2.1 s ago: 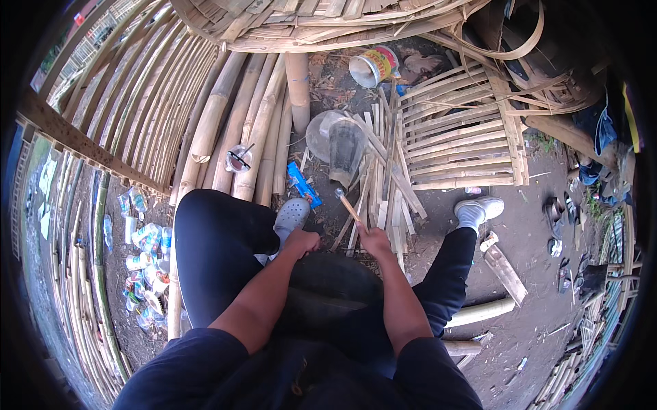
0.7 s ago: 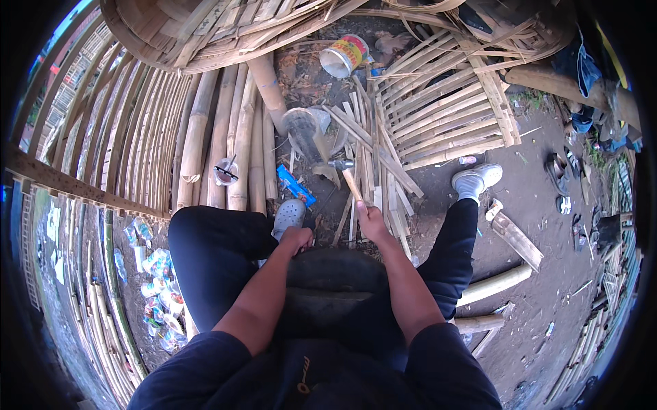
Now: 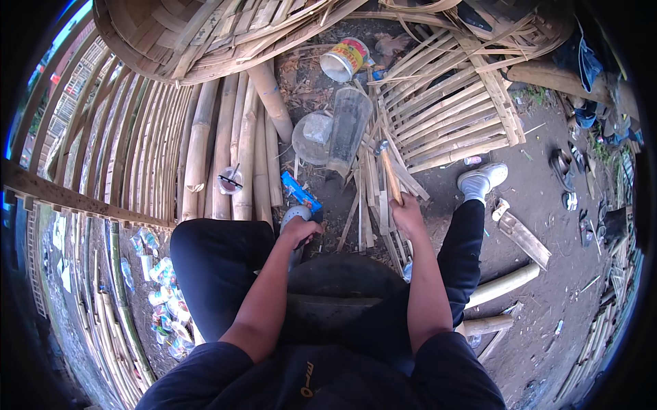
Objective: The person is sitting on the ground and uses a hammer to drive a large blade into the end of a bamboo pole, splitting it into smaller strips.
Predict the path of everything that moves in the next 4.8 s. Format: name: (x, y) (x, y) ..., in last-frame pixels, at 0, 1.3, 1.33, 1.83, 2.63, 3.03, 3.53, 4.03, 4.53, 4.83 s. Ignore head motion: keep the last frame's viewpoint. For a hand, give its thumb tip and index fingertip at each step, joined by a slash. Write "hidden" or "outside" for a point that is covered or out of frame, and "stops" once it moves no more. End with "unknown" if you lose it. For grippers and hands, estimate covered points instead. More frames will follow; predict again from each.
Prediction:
wooden-handled hammer: (392, 176) (347, 202) (347, 198) (347, 197) (354, 180) (398, 175) (398, 184) (345, 210) (342, 215) (346, 216)
black-handled machete: hidden hidden hidden hidden hidden (300, 241) (294, 182) (339, 176) (333, 178) (339, 177)
dark half-split bamboo section: (348, 128) (337, 149) (338, 148) (369, 154) (396, 182) stops
thin bamboo strip: hidden hidden hidden (422, 217) (422, 217) (422, 217) (422, 217) (422, 217) (422, 217) (402, 219)
left hand: (320, 229)/(313, 234) (318, 245)/(312, 252) (318, 242)/(313, 251) (305, 232)/(307, 244) (310, 235)/(316, 242) (309, 223)/(312, 232) (295, 198)/(283, 209) (352, 202)/(345, 209) (347, 208)/(344, 209) (349, 207)/(347, 208)
right hand: (391, 199)/(393, 207) (361, 219)/(371, 223) (361, 217)/(371, 220) (358, 213)/(368, 219) (363, 201)/(370, 210) (400, 193)/(404, 206) (402, 196)/(393, 210) (339, 227)/(331, 228) (359, 220)/(352, 229) (397, 232)/(397, 227)

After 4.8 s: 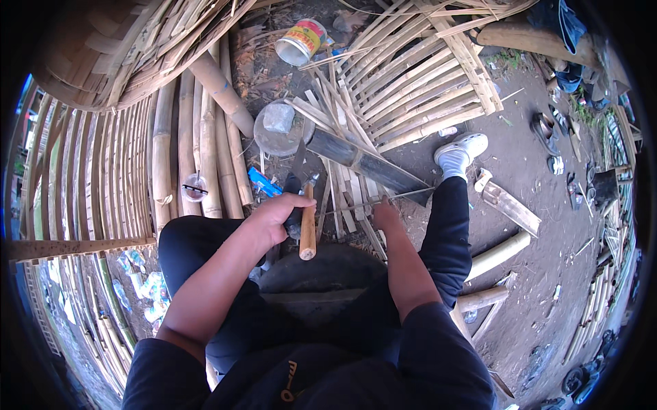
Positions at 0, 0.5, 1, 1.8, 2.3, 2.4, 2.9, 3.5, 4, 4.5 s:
wooden-handled hammer: (309, 212) (291, 202) (289, 200) (282, 194) (280, 187) (282, 185) (286, 178) (289, 181) (287, 191) (290, 196)
black-handled machete: (296, 172) (271, 162) (268, 163) (260, 160) (253, 154) (253, 153) (251, 149) (254, 151) (264, 154) (269, 158)
thin bamboo strip: (377, 201) (363, 205) (352, 208) (356, 224) (346, 201) (352, 195) (354, 93) (353, 60) hidden hidden
left hand: (310, 202)/(310, 203) (294, 187)/(294, 188) (289, 185)/(291, 184) (282, 180)/(284, 179) (278, 172)/(281, 170) (279, 170)/(281, 169) (281, 163)/(284, 164) (283, 166)/(285, 165) (284, 175)/(287, 174) (288, 178)/(290, 178)
right hand: (373, 215)/(372, 209) (370, 213)/(370, 209) (368, 224)/(366, 222) (372, 225)/(373, 222) (361, 205)/(364, 200) (367, 200)/(371, 195) (391, 114)/(401, 106) (393, 156)/(395, 158) (405, 201)/(399, 199) (409, 199)/(400, 198)

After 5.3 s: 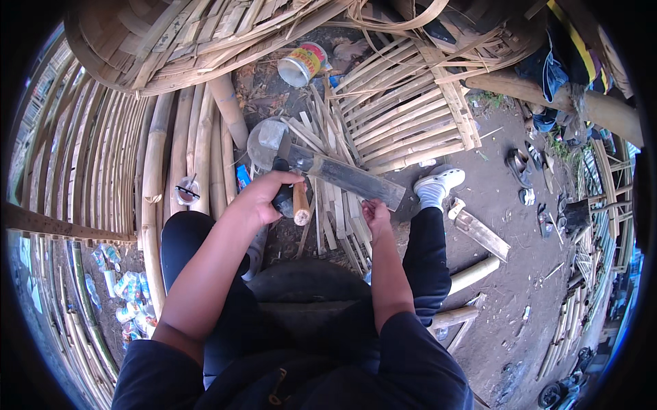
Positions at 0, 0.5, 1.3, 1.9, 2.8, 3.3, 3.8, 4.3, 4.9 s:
wooden-handled hammer: (300, 195) (324, 164) (294, 180) (307, 214) (374, 226) (387, 249) (388, 257) (390, 254) (453, 253)
black-handled machete: (281, 160) (294, 136) (282, 145) (316, 180) (406, 172) (434, 202) (437, 209) (432, 198) (436, 204)
dark half-split bamboo section: (344, 176) (367, 172) (448, 216) (477, 251) (450, 212) (441, 202) (438, 200) (457, 200) (457, 200)
left hand: (302, 177)/(301, 177) (316, 145)/(316, 145) (300, 164)/(302, 164) (315, 205)/(319, 205) (385, 224)/(383, 210) (399, 244)/(399, 235) (401, 248)/(400, 240) (404, 237)/(404, 230) (409, 241)/(406, 232)
right hand: (373, 197)/(369, 199) (395, 163)/(398, 166) (475, 196)/(478, 205) (493, 227)/(499, 235) (452, 211)/(455, 216) (445, 207)/(449, 209) (443, 213)/(445, 214) (409, 246)/(389, 246) (446, 264)/(446, 269)

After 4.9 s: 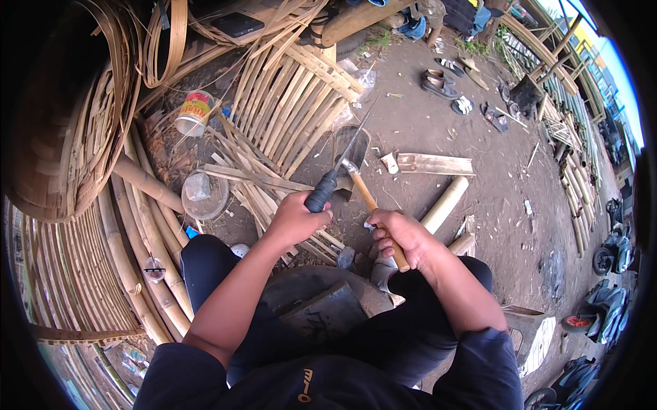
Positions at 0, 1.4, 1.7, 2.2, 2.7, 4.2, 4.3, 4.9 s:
wooden-handled hammer: (372, 205) (390, 115) (395, 106) (375, 115) (379, 124) (382, 126) (383, 126) (393, 115)
black-handled machete: (335, 170) (320, 170) (300, 160) (311, 168) (316, 168) stops
dark half-split bamboo section: (348, 156) (355, 158) (348, 147) (337, 146) stops
left hand: (326, 217)/(322, 210) (318, 221)/(316, 215) (303, 214)/(302, 207) (310, 215)/(304, 216) (306, 198)/(302, 220) (310, 196)/(305, 216) (311, 196)/(306, 216) (310, 191)/(311, 209)
right hand: (370, 219)/(375, 224) (381, 136)/(385, 140) (380, 129)/(384, 133) (357, 130)/(365, 136) (354, 128)/(363, 134) (359, 130)/(366, 136) (359, 131)/(366, 136) (379, 115)/(378, 129)

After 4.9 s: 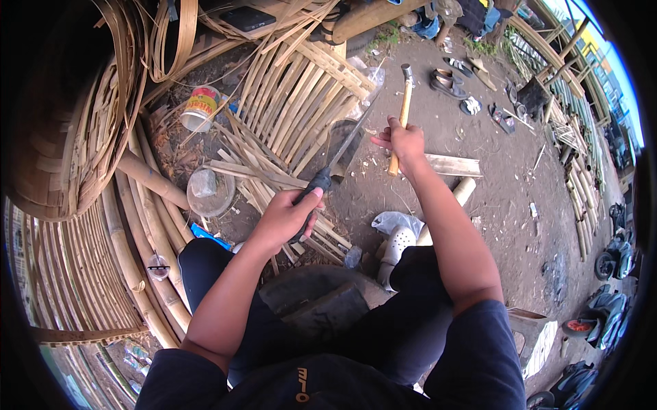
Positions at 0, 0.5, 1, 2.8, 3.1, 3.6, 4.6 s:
wooden-handled hammer: (403, 115) (413, 109) (383, 118) (364, 115) (364, 115) (364, 114) (383, 131)
left hand: (321, 191)/(321, 209) (316, 188)/(315, 202) (317, 182)/(319, 198) (317, 197)/(318, 211) (316, 198)/(317, 211) (317, 197)/(315, 215) (315, 183)/(308, 209)
right hand: (390, 114)/(388, 128) (413, 133)/(422, 142) (373, 143)/(380, 141) (361, 136)/(368, 141) (362, 136)/(368, 142) (361, 135)/(368, 141) (393, 148)/(406, 161)

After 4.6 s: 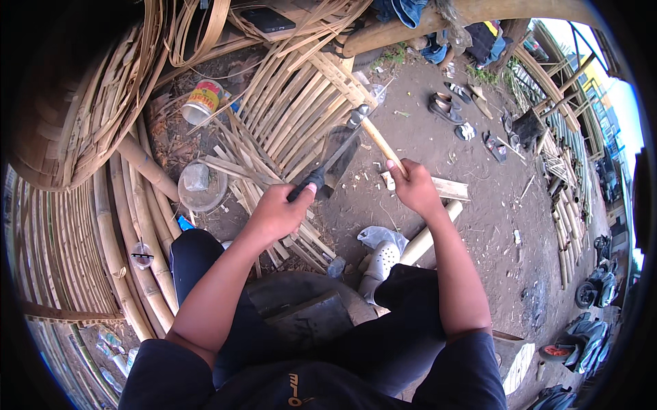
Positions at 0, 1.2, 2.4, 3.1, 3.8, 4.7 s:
wooden-handled hammer: (383, 147) (388, 150) (429, 111) (384, 156) (450, 141) (384, 125)
black-handled machete: (322, 169) (322, 165) (312, 174) (295, 175) (296, 178) (295, 186)
dark half-split bamboo section: (338, 157) (337, 155) (325, 158) (313, 156) (317, 158) (316, 162)
left hand: (314, 188)/(303, 213) (312, 185)/(298, 206) (304, 194)/(286, 216) (286, 194)/(273, 218) (283, 197)/(270, 217) (281, 207)/(267, 225)
right hand: (391, 163)/(401, 178) (395, 172)/(405, 185) (424, 140)/(427, 160) (389, 173)/(399, 184) (410, 152)/(409, 165) (391, 148)/(400, 163)

